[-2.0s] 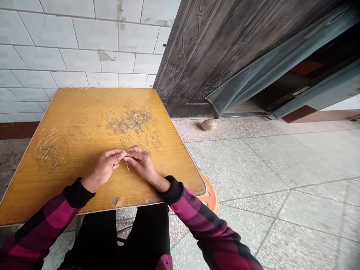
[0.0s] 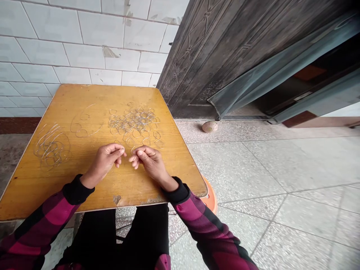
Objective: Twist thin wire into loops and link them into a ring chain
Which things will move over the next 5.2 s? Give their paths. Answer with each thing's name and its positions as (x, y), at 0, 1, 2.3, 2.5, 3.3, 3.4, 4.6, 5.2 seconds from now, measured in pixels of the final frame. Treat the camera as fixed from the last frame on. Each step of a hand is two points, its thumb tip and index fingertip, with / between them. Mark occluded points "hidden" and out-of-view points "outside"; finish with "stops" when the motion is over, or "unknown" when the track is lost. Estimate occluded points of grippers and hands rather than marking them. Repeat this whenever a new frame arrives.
left hand: (125, 150)/(125, 153) (121, 154)/(121, 161) (121, 155)/(124, 159) (120, 154)/(121, 158) (121, 151)/(124, 154) (122, 151)/(124, 153) (122, 151)/(122, 156) (128, 158)/(125, 163)
right hand: (137, 152)/(133, 155) (130, 156)/(125, 150) (131, 157)/(128, 159) (128, 154)/(127, 156) (127, 150)/(125, 153) (128, 149)/(126, 153) (130, 144)/(127, 145) (129, 148)/(129, 154)

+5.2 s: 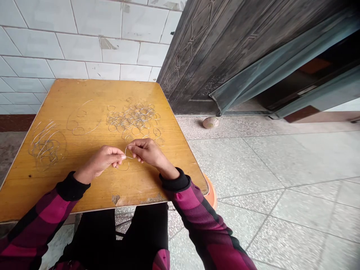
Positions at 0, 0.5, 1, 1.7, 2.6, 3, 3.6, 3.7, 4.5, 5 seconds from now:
thin silver wire piece: (127, 154) (122, 148) (119, 149) (115, 148) (114, 152) (115, 151) (115, 150) (115, 150) (122, 152) (116, 149)
left hand: (126, 156)/(123, 162) (122, 151)/(121, 156) (120, 148)/(118, 153) (113, 141)/(111, 145) (117, 143)/(115, 146) (116, 143)/(116, 146) (117, 145)/(117, 149) (117, 145)/(116, 150) (124, 152)/(125, 156) (116, 143)/(114, 147)
right hand: (127, 146)/(128, 152) (128, 146)/(126, 143) (124, 148)/(121, 147) (122, 150)/(120, 148) (122, 150)/(118, 150) (122, 149)/(119, 148) (119, 150)/(118, 152) (118, 151)/(117, 152) (122, 143)/(119, 143) (118, 151)/(117, 152)

